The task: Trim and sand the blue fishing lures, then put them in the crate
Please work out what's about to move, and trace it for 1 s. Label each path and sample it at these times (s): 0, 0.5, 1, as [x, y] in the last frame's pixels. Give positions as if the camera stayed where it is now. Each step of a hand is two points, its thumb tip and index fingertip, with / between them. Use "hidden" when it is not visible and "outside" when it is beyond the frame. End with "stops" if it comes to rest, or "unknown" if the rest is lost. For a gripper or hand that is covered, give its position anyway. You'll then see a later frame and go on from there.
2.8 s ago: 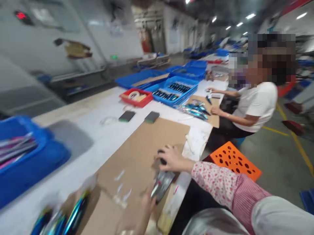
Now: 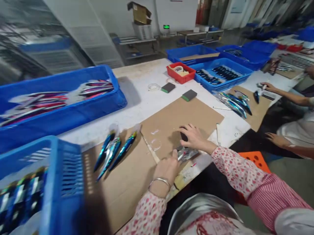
dark sanding sponge with green edge: [184, 135] [191, 133] [188, 126]
right hand: [180, 141]/[175, 132] [183, 140]/[179, 132] [183, 130]/[183, 122]

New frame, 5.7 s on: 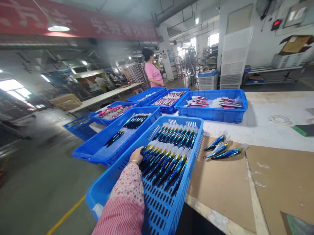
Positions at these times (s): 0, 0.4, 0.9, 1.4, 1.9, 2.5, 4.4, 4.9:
shiny blue fishing lure: [228, 154] [228, 154] [227, 151] [248, 155] [281, 184] [284, 203] hidden hidden
left hand: [142, 154]/[144, 148] [142, 151]/[146, 147] [225, 150]/[226, 144] [251, 159]/[250, 153] [289, 193]/[284, 177] [286, 188]/[302, 199] unknown

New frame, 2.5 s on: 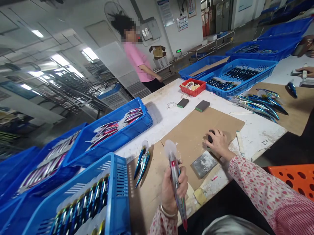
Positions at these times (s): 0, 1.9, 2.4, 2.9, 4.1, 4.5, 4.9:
shiny blue fishing lure: [176, 178] hidden hidden [187, 160] [196, 161] [197, 162] [198, 163]
white-handled trimming knife: [240, 144] [236, 145] [222, 171] [240, 152] [221, 171] stops
right hand: [206, 140]/[207, 135] [236, 142]/[230, 140] [215, 182]/[204, 170] [218, 151]/[214, 148] [206, 162]/[209, 164] stops

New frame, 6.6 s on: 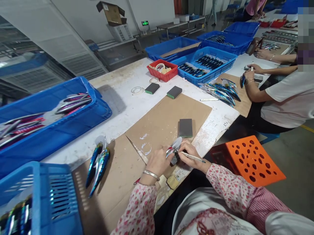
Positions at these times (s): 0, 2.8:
shiny blue fishing lure: [169, 153] [171, 161]
dark sanding sponge with green edge: [185, 128] [176, 136]
white-handled trimming knife: [192, 157] [203, 124]
right hand: [180, 153]/[180, 154] [169, 147]/[170, 132]

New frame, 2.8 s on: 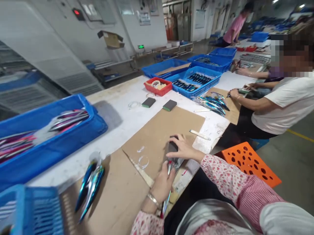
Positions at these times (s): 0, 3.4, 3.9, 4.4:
dark sanding sponge with green edge: [173, 146] hidden [167, 135] [174, 151]

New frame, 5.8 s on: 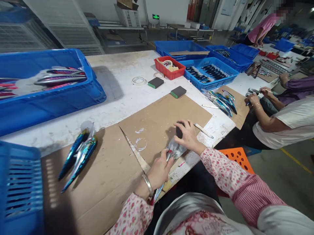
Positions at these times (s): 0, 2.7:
dark sanding sponge with green edge: [180, 130] [174, 131]
right hand: [175, 141]/[174, 130] [169, 139]/[169, 128]

